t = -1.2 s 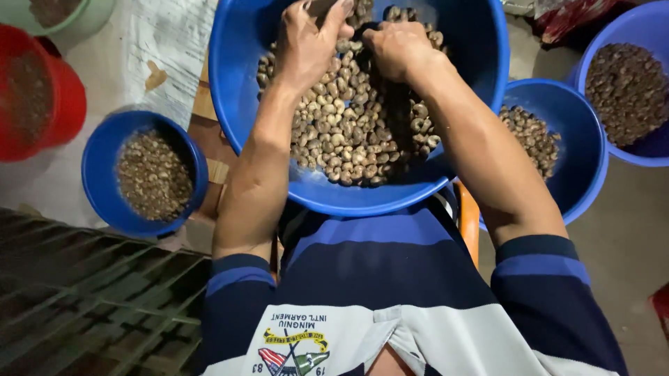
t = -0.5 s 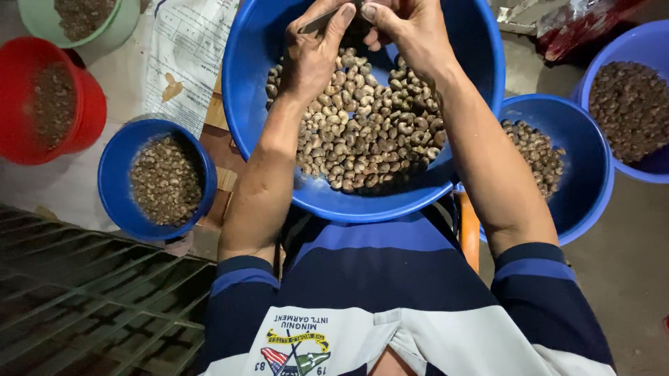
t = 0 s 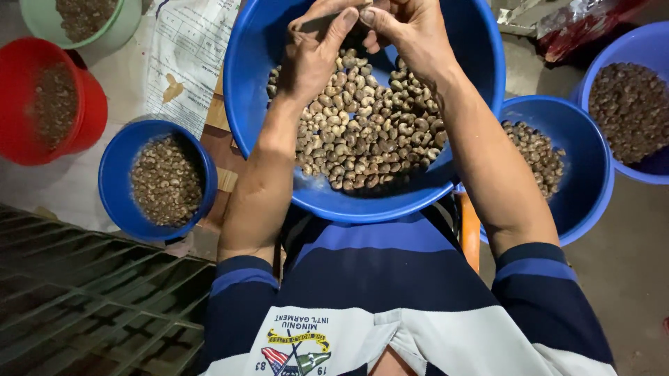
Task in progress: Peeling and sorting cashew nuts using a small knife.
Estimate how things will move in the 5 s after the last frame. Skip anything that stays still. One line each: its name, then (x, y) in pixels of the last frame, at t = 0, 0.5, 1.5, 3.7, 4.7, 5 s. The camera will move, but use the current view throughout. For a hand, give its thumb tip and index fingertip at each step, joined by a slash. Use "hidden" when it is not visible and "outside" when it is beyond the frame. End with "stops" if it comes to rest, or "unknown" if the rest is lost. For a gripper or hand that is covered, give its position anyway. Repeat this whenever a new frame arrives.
left hand: (350, 13)/outside (352, 12)/(361, 0) (351, 10)/outside (345, 10)/(350, 13) (343, 8)/outside (344, 4)/(360, 5)

